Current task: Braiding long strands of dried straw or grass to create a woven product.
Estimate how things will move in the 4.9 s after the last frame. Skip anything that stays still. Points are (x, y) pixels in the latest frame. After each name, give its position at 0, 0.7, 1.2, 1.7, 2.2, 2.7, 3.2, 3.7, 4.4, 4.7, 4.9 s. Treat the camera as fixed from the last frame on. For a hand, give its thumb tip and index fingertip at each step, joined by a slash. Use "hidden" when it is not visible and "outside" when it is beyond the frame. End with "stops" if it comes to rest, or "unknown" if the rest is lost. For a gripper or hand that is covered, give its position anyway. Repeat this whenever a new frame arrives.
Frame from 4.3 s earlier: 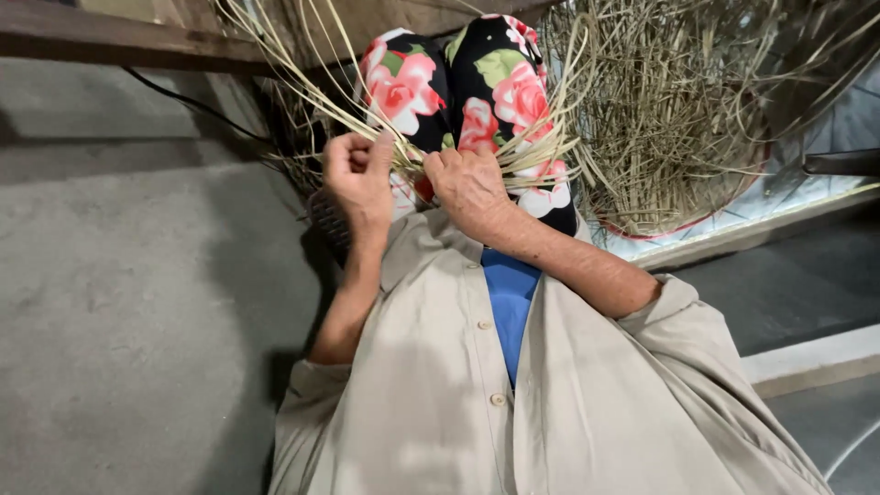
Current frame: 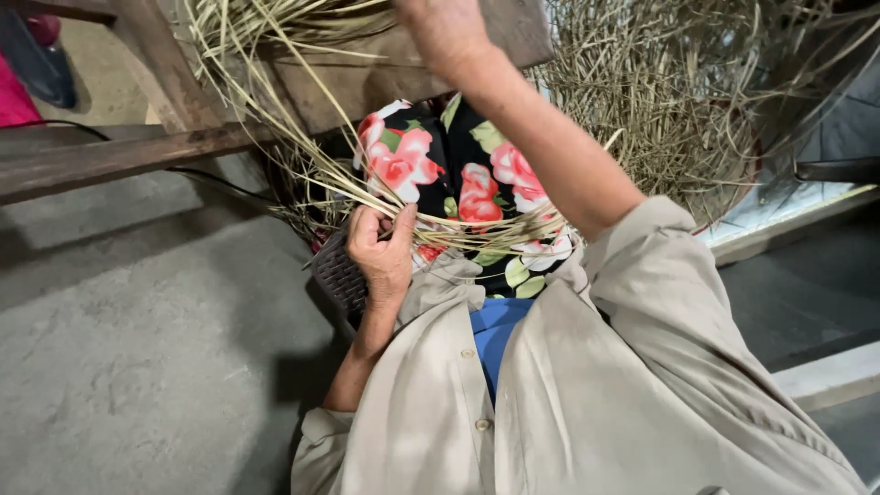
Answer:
single long straw strand: hidden hidden (447, 229) (491, 196) (461, 202) (463, 155) (442, 198) (425, 181) (455, 154) (379, 178) (408, 129)
left hand: (411, 208)/(392, 230) (394, 215)/(382, 220) (443, 232)/(447, 223) (328, 218)/(333, 220) (444, 271)/(417, 201) (233, 243)/(219, 245) (435, 214)/(439, 206) (302, 235)/(298, 223) (354, 235)/(352, 231) (347, 239)/(349, 234) (364, 226)/(366, 219)
right hand: (404, 18)/(405, 6) (793, 7)/outside (447, 235)/(451, 233) (656, 182)/(660, 198) (468, 226)/(460, 219) (682, 71)/(684, 69) (453, 196)/(456, 184) (493, 164)/(498, 155) (568, 79)/(570, 69) (629, 15)/(636, 3) (490, 148)/(486, 137)

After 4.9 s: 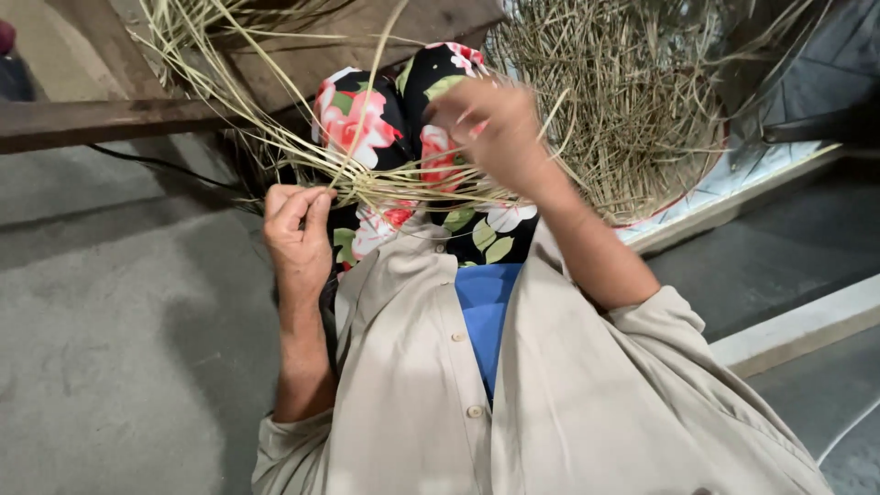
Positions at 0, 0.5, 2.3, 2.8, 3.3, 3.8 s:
partly braided straw bundle: (360, 183) (359, 187) (371, 187) (373, 186) (362, 191) (348, 196)
single long straw strand: (369, 94) (382, 111) (473, 85) (495, 79) (451, 94) hidden
left hand: (328, 198)/(331, 190) (348, 181)/(343, 175) (348, 187)/(345, 190) (343, 184)/(337, 190) (348, 186)/(345, 185) (352, 193)/(347, 198)
right hand: (453, 110)/(448, 96) (395, 185)/(388, 178) outside outside unknown

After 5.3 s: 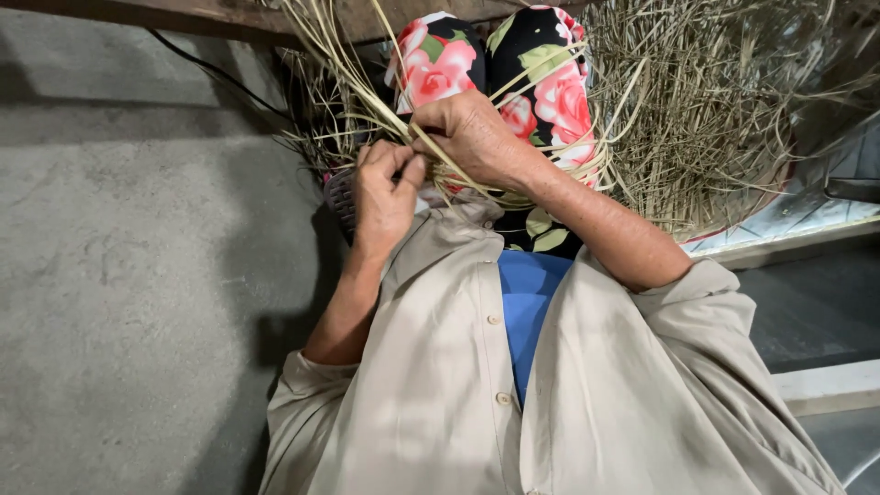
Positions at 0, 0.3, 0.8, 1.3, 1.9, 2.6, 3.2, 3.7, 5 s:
partly braided straw bundle: (424, 151) (428, 155) (433, 167) (442, 163) (445, 167) (438, 173) (434, 135) (431, 127) (437, 147)
left hand: (419, 164)/(420, 159) (423, 154)/(424, 163) (430, 167)/(417, 172) (435, 168)/(426, 172) (440, 166)/(429, 170) (332, 54)/(325, 51) (430, 139)/(419, 150) (424, 130)/(419, 136) (429, 132)/(426, 148)
right hand: (426, 145)/(431, 149) (436, 169)/(426, 160) (438, 122)/(429, 114) (434, 204)/(415, 127) (544, 147)/(546, 148) (447, 215)/(438, 190) (433, 154)/(430, 149) (442, 149)/(428, 132) (444, 174)/(447, 180)

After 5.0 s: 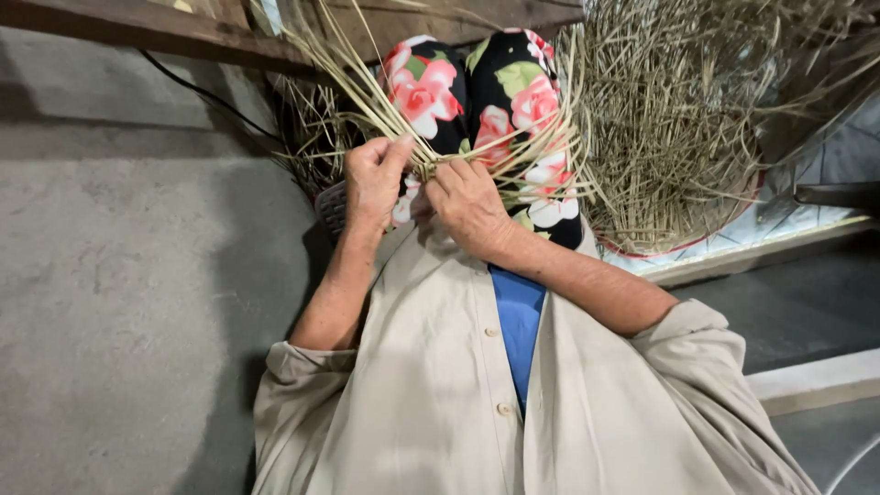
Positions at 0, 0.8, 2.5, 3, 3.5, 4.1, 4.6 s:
partly braided straw bundle: (424, 162) (419, 124) (429, 136) (426, 131) (418, 130) (408, 127) (428, 127)
left hand: (416, 149)/(414, 164) (418, 123)/(417, 126) (429, 140)/(419, 136) (431, 141)/(419, 132) (427, 140)/(417, 132) (426, 139)/(418, 128) (433, 131)/(425, 130)
right hand: (431, 187)/(434, 192) (411, 124)/(425, 119) unknown

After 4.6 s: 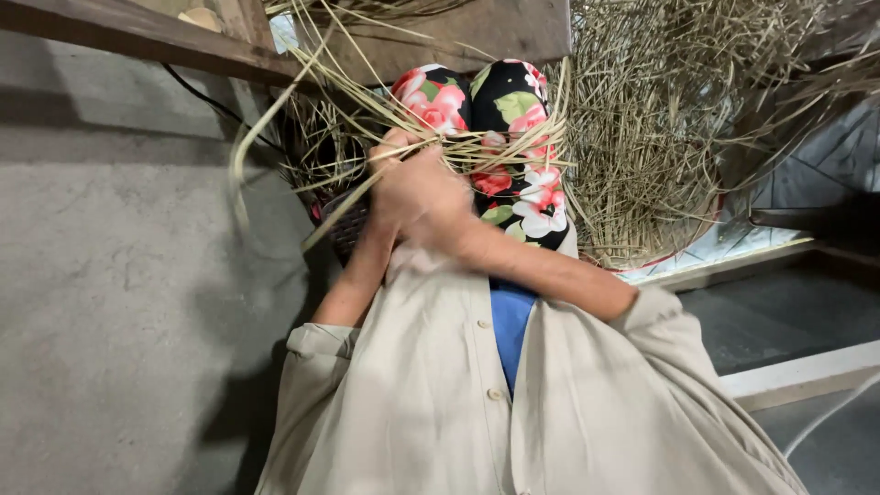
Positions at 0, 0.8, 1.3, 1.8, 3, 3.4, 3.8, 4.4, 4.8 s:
partly braided straw bundle: (437, 144) (434, 147) (438, 145) (438, 147) (432, 148) (431, 146) (433, 144) (421, 144) (419, 139)
left hand: (440, 149)/(432, 147) (433, 201)/(426, 216) (432, 148)/(418, 156) (433, 155)/(424, 151) (425, 161)/(423, 153) stops
right hand: (384, 218)/(378, 189) (433, 162)/(437, 150) (432, 157)/(439, 151) (437, 157)/(439, 153) (433, 156)/(433, 145) (433, 155)/(429, 146) (433, 154)/(431, 144) (421, 147)/(419, 139) (421, 136)/(425, 135)

